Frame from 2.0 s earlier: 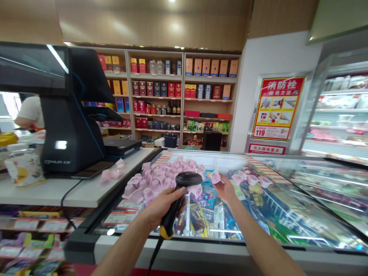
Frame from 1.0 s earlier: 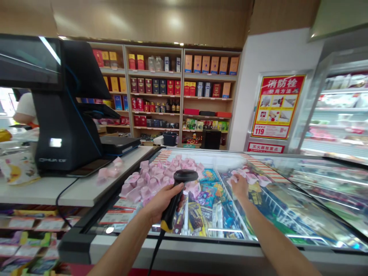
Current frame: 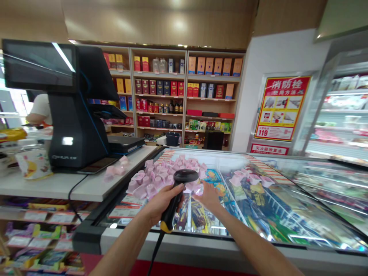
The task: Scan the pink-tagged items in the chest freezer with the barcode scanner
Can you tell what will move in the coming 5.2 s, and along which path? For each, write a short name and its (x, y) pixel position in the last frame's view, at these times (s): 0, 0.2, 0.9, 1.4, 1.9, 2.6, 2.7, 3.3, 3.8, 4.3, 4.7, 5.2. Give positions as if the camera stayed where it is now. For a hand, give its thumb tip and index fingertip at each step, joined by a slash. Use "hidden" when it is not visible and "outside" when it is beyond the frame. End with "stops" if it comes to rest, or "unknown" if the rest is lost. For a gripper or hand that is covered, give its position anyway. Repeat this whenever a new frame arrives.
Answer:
black and yellow barcode scanner: (177, 193) (177, 193) (179, 192) (183, 191) (168, 188) (160, 194) (162, 195) (178, 197) (177, 195) (169, 193) (162, 195) (172, 196)
small pink jelly cup: (198, 189) (205, 183) (211, 174) (217, 174) (237, 178) hidden hidden hidden hidden hidden hidden hidden
small pink jelly cup: hidden hidden hidden hidden hidden (203, 173) (203, 174) (217, 174) (230, 179) (227, 176) hidden hidden
small pink jelly cup: hidden hidden hidden hidden hidden hidden hidden hidden hidden hidden (193, 176) (210, 175)
left hand: (183, 186)/(183, 193) (184, 185)/(182, 193) (188, 183)/(186, 191) (191, 183)/(189, 191) (175, 181)/(174, 188) (167, 185)/(167, 193) (169, 186)/(169, 194) (185, 188)/(185, 196) (183, 186)/(183, 194) (175, 184)/(175, 193) (170, 186)/(169, 195) (179, 186)/(179, 194)
right hand: (196, 195)/(201, 183) (205, 188)/(205, 178) (210, 179)/(211, 170) (219, 180)/(219, 170) (236, 181)/(239, 175) (203, 175)/(203, 173) (203, 176)/(204, 174) (221, 174)/(221, 174) (229, 177)/(230, 176) (225, 176)/(225, 173) (194, 179)/(192, 174) (217, 174)/(214, 176)

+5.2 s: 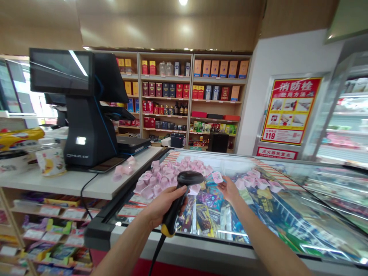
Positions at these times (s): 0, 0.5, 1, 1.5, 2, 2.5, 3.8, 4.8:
black and yellow barcode scanner: (181, 196) (193, 197) (185, 194) (173, 196) (173, 197) (175, 196) (172, 192) (186, 197)
small pink jelly cup: (217, 177) (228, 179) (239, 182) (236, 183) (236, 183) (236, 183) hidden hidden
small pink jelly cup: hidden hidden hidden hidden (201, 180) (215, 176) (232, 181) (232, 181)
small pink jelly cup: hidden hidden hidden hidden hidden hidden (206, 177) (215, 180)
left hand: (187, 187)/(187, 195) (200, 190)/(198, 197) (192, 187)/(191, 195) (180, 189)/(179, 197) (180, 189)/(181, 196) (183, 189)/(183, 196) (179, 186)/(179, 192) (193, 191)/(194, 197)
right hand: (224, 177)/(220, 178) (232, 179)/(230, 179) (238, 184)/(238, 181) (202, 185)/(194, 180) (199, 182)/(197, 176) (222, 175)/(218, 178) (206, 182)/(207, 177) (216, 185)/(216, 179)

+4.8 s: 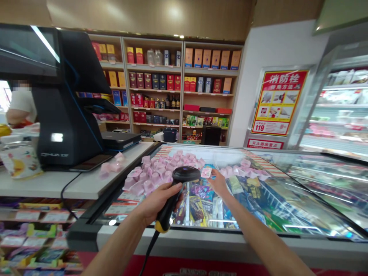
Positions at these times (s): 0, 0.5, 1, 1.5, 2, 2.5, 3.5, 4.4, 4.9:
black and yellow barcode scanner: (175, 192) (176, 189) (163, 190) (156, 192) (159, 191) (179, 194) (168, 190) (169, 192) (165, 188)
small pink jelly cup: (206, 172) (224, 175) (230, 172) hidden hidden hidden hidden hidden hidden
small pink jelly cup: hidden hidden (199, 162) (190, 167) (195, 169) (208, 173) hidden hidden hidden
small pink jelly cup: hidden hidden hidden hidden hidden (200, 165) (200, 166) (207, 170) (227, 172)
left hand: (183, 186)/(184, 191) (183, 182)/(184, 188) (169, 183)/(170, 190) (163, 184)/(162, 191) (165, 183)/(165, 191) (186, 185)/(186, 193) (174, 182)/(175, 190) (176, 183)/(176, 192) (171, 182)/(171, 190)
right hand: (208, 177)/(208, 171) (226, 179)/(227, 176) (231, 176)/(234, 172) (194, 172)/(196, 163) (200, 175)/(201, 164) (209, 179)/(210, 166) (202, 172)/(201, 163) (209, 174)/(210, 165) (228, 176)/(228, 171)

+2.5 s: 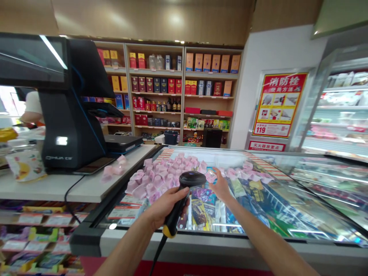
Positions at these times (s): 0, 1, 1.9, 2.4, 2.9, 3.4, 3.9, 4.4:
black and yellow barcode scanner: (182, 197) (172, 193) (173, 195) (169, 191) (167, 192) (169, 195) (169, 194) (158, 194)
small pink jelly cup: (202, 168) (202, 169) (210, 173) (230, 175) hidden hidden hidden hidden
small pink jelly cup: hidden hidden hidden (201, 164) (200, 163) (199, 167) (213, 175) (224, 173)
left hand: (190, 188)/(189, 196) (178, 185)/(179, 193) (179, 186)/(180, 195) (175, 185)/(175, 193) (173, 184)/(173, 192) (175, 187)/(175, 195) (176, 186)/(175, 195) (165, 186)/(165, 193)
right hand: (212, 182)/(212, 169) (205, 175)/(203, 165) (212, 177)/(212, 167) (231, 179)/(230, 174) (204, 166)/(204, 158) (208, 174)/(207, 171) (216, 179)/(215, 176) (225, 175)/(226, 171)

